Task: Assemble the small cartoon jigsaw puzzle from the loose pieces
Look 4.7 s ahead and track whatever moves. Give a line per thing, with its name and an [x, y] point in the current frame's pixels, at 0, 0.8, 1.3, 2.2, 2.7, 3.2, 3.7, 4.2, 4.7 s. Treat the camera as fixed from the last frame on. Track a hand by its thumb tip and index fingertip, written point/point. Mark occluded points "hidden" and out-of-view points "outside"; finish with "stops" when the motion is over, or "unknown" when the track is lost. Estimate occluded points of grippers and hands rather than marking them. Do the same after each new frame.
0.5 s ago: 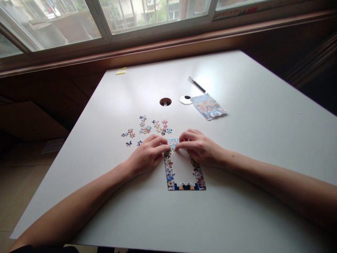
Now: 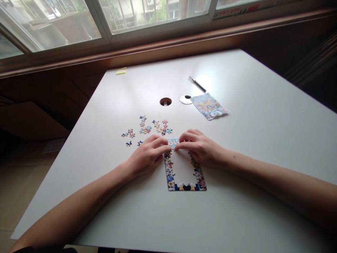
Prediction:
left hand: [161, 151]/[174, 150] [173, 172]/[176, 146] [181, 182]/[174, 140] [171, 186]/[157, 193] [150, 140]/[148, 143] [127, 121]/[132, 121] [131, 132]/[133, 131] [133, 130]/[137, 128] [142, 132]/[144, 129]
right hand: [189, 147]/[176, 150] [195, 135]/[188, 134] [187, 173]/[182, 138] [205, 139]/[224, 145] [210, 143]/[226, 144] [208, 143]/[225, 144] [206, 143]/[224, 145] stops

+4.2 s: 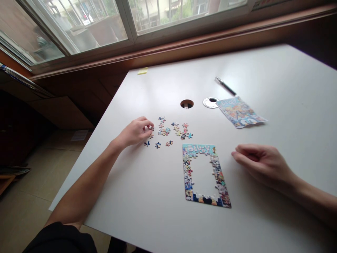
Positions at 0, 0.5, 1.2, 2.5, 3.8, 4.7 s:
pale blue patterned jigsaw piece: hidden hidden [161, 133] [213, 180] [213, 178] [221, 139]
left hand: [152, 130]/[155, 129] [160, 134]/[163, 131] [157, 132]/[161, 130] [205, 182]/[208, 177] [203, 180]/[204, 173] [163, 130]/[166, 127]
right hand: [232, 155]/[256, 160] [232, 154]/[258, 161] [231, 154]/[257, 161] [215, 177]/[213, 174] [216, 177]/[213, 175] [225, 142]/[226, 144]

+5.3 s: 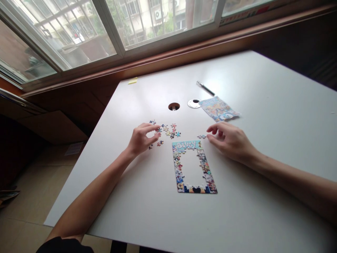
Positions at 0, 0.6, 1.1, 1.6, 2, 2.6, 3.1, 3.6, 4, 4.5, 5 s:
turquoise jigsaw piece: [159, 131] [189, 162] [192, 170] [190, 168] [190, 168] [190, 168] [190, 168] [191, 151] [189, 151] stops
left hand: [160, 134]/[162, 128] [191, 166]/[189, 158] [191, 175]/[192, 168] [194, 177]/[189, 168] [194, 179]/[190, 167] [188, 169]/[191, 165] [188, 167]/[188, 166] [178, 158]/[180, 155] [178, 161]/[185, 155] stops
right hand: [208, 135]/[208, 133] [194, 164]/[192, 164] [197, 170]/[196, 170] [195, 167]/[194, 168] [195, 168]/[193, 168] [196, 168]/[193, 164] [196, 168]/[194, 165] [196, 153]/[195, 151] [194, 151]/[194, 150] stops

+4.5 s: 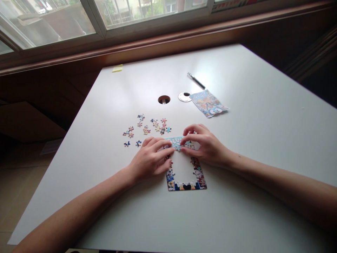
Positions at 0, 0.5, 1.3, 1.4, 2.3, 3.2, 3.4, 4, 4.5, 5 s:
pale blue patterned jigsaw piece: [192, 132] [192, 132] [192, 132] [192, 132] [192, 132] [192, 132] [192, 132] [190, 132] [191, 134] [187, 140]
right hand: [183, 148]/[182, 147] [183, 148]/[182, 146] [184, 146]/[181, 144] [185, 145]/[182, 146] [193, 145]/[179, 148] [205, 130]/[191, 126] [196, 128]/[193, 124] [193, 132]/[190, 131] [193, 133]/[191, 130] [191, 136]/[186, 134]

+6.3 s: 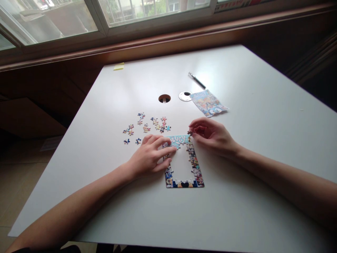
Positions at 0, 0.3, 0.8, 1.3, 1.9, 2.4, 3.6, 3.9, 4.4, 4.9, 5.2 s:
pale blue patterned jigsaw piece: [190, 133] [186, 136] [185, 143] [185, 138] [190, 133] [188, 138] [182, 145] stops
right hand: [193, 136]/[189, 129] [190, 138]/[186, 137] [188, 142]/[186, 141] [187, 139]/[184, 139] [190, 135]/[184, 130] [189, 139]/[186, 138] [187, 145]/[186, 145] stops

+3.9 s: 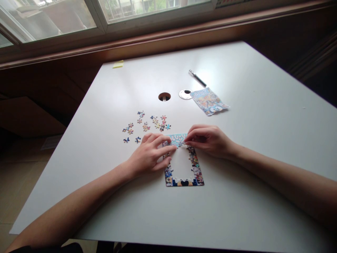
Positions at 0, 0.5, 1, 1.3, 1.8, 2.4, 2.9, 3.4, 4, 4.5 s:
right hand: [186, 143]/[186, 143] [187, 143]/[186, 143] [188, 144]/[187, 145] [188, 143]/[186, 145] [188, 146]/[184, 144] [192, 141]/[184, 142] [198, 139]/[185, 142] [192, 142]/[183, 147] [190, 143]/[180, 144] [196, 138]/[189, 146]

